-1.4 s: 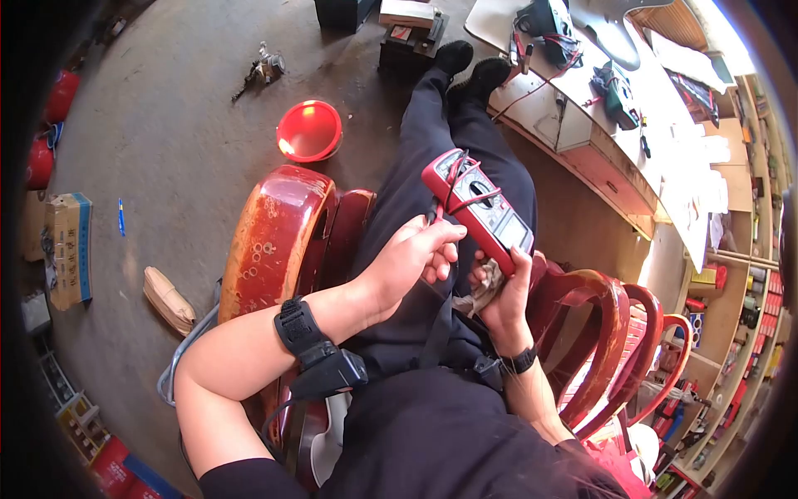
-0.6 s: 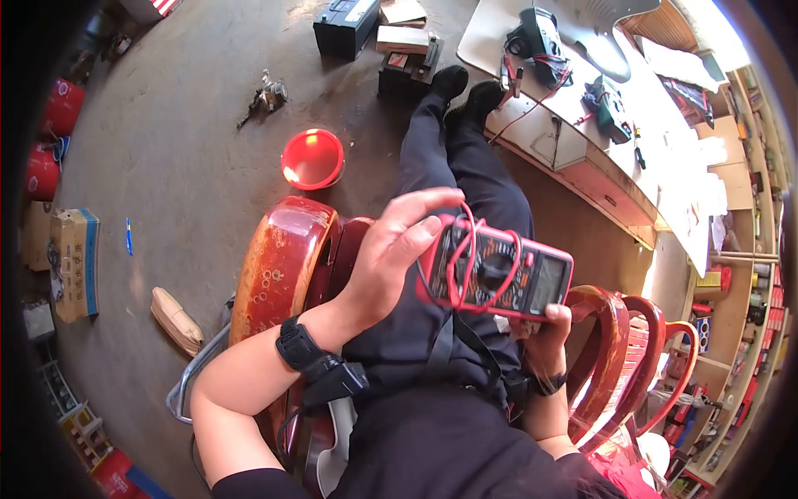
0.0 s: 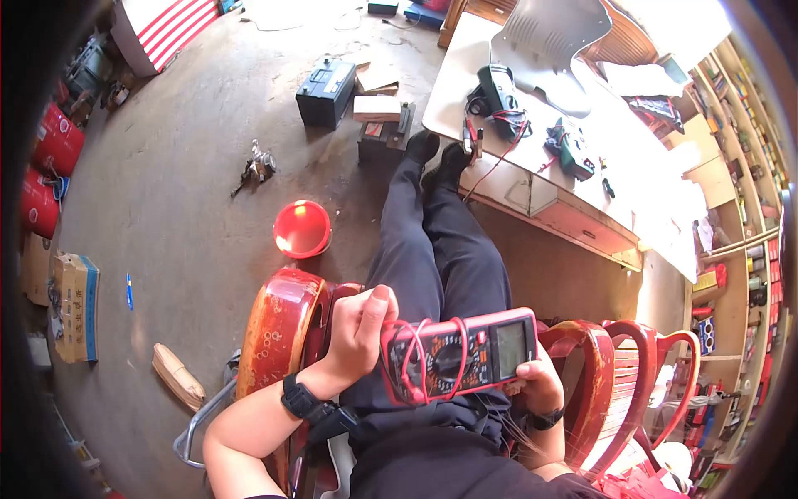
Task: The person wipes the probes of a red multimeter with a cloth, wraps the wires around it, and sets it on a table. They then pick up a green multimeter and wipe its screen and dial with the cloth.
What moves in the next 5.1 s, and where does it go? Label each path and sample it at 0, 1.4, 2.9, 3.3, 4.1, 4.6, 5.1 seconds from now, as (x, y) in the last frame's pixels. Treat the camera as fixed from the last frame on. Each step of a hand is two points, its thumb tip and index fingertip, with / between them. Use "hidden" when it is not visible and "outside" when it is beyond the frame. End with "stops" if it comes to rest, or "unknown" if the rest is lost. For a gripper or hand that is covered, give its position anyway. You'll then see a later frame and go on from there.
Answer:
red multimeter with test leads: (460, 357) (419, 316) (606, 187) (598, 190) stops
large dark green multimeter with test leads: (501, 99) (501, 99) (501, 99) (501, 99) (501, 97) (564, 127) (464, 345)
left hand: (384, 286)/(387, 326) (395, 305)/(426, 299) (403, 372)/(399, 351) (406, 360)/(402, 342) (399, 370)/(396, 353) (418, 362)/(412, 343) (418, 307)/(440, 317)
right hand: (521, 367)/(493, 337) (443, 333)/(421, 348) (607, 197)/(607, 204) (611, 201)/(612, 200) (498, 133)/(521, 127) (567, 173)/(564, 169) (508, 367)/(503, 311)

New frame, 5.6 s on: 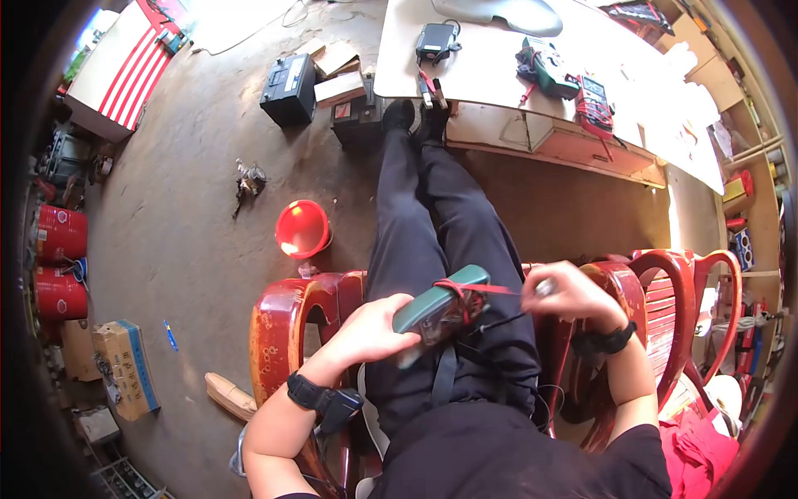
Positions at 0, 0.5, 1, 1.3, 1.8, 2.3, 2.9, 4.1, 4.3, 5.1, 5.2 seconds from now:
large dark green multimeter with test leads: (439, 312) (436, 292) (441, 345) (424, 299) (442, 314) (455, 330) (447, 328) (442, 293) (438, 295) (422, 302) (421, 305)
small grey-white cloth: (544, 288) (551, 280) (520, 320) (497, 341) (500, 344) (507, 287) (467, 289) (486, 261) (472, 238) (414, 279) (414, 283)
left hand: (415, 339)/(418, 308) (400, 313)/(401, 278) (379, 285)/(415, 288) (369, 293)/(403, 268) (424, 299)/(428, 294) (456, 319)/(448, 307) (447, 324)/(440, 310) (445, 285)/(432, 278) (438, 287)/(427, 281) (419, 295)/(413, 280) (419, 299)/(415, 284)
right hand: (528, 306)/(526, 292) (545, 294)/(549, 262) (504, 338)/(487, 326) (479, 359)/(459, 350) (489, 363)/(482, 341) (504, 301)/(496, 272) (475, 312)/(472, 295) (482, 267)/(481, 249) (466, 235)/(464, 227) (417, 277)/(415, 263) (419, 281)/(416, 267)

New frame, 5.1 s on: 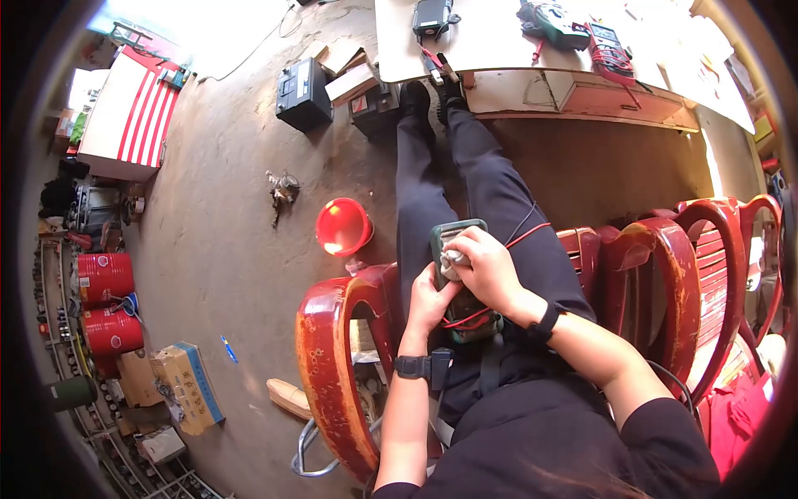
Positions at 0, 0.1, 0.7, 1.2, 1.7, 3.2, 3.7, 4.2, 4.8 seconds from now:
large dark green multimeter with test leads: (465, 284) (465, 288) (477, 301) (474, 298) (471, 299) stops
small grey-white cloth: (453, 262) (453, 266) (468, 268) (484, 260) (453, 230) (489, 250) (475, 259) (480, 253) (471, 265)
left hand: (462, 277)/(454, 263) (461, 282)/(456, 267) (471, 294)/(466, 283) (470, 293)/(462, 285) (469, 291)/(461, 284) (471, 294)/(463, 285) (465, 292)/(456, 285) stops
right hand: (456, 260)/(451, 246) (457, 264)/(452, 250) (467, 266)/(465, 252) (484, 245)/(487, 236) (448, 234)/(451, 225) (486, 244)/(488, 233) (472, 256)/(471, 244) (476, 252)/(477, 241) (473, 262)/(473, 249)

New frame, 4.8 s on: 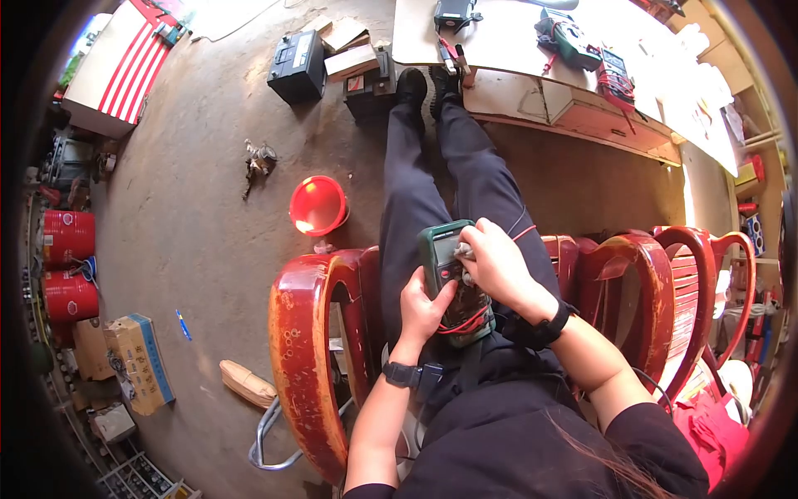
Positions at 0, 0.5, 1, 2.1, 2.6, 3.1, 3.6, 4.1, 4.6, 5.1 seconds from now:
small grey-white cloth: (464, 254) (454, 265) (457, 249) (468, 253) (491, 220) (455, 247) (448, 249) (473, 234) (473, 227) (496, 270)
right hand: (465, 252)/(468, 239) (468, 270)/(453, 254) (461, 253)/(454, 240) (473, 262)/(471, 248) (497, 223)/(488, 201) (457, 249)/(472, 236) (445, 252)/(462, 237) (470, 230)/(482, 226) (469, 225)/(479, 220) (488, 260)/(501, 257)

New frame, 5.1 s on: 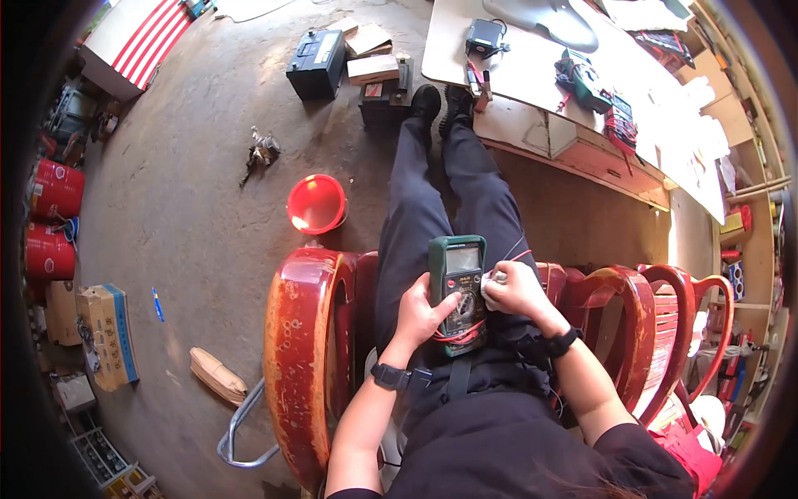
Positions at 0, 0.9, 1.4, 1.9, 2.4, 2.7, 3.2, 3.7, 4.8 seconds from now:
small grey-white cloth: (494, 287) (493, 241) (482, 257) (495, 302) (472, 259) (464, 261) stops
right hand: (488, 276)/(499, 275) (489, 225)/(484, 240) (481, 245)/(493, 241) (482, 285)/(488, 292) (474, 262)/(478, 255) (464, 262)/(470, 255) stops

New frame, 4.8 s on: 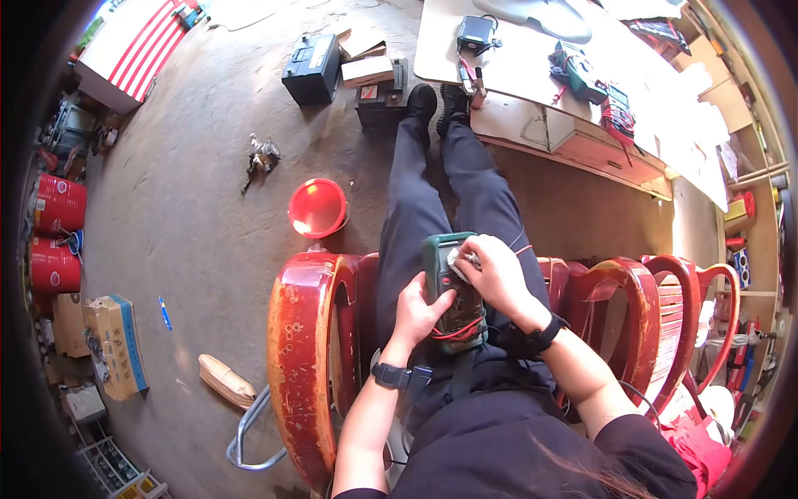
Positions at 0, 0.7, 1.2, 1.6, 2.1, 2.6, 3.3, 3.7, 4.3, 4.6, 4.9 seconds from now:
small grey-white cloth: (460, 262) (464, 260) (468, 261) (468, 261) (469, 261) (469, 260) (469, 260) (468, 260) (481, 260) (457, 265) (477, 262)
right hand: (458, 262)/(466, 256) (461, 260)/(469, 254) (466, 262)/(473, 256) (465, 261)/(471, 255) (465, 260)/(472, 256) (465, 259)/(471, 254) (466, 257)/(471, 252) (465, 258)/(471, 252) (476, 258)/(482, 252) (455, 263)/(461, 256) (470, 259)/(476, 253)

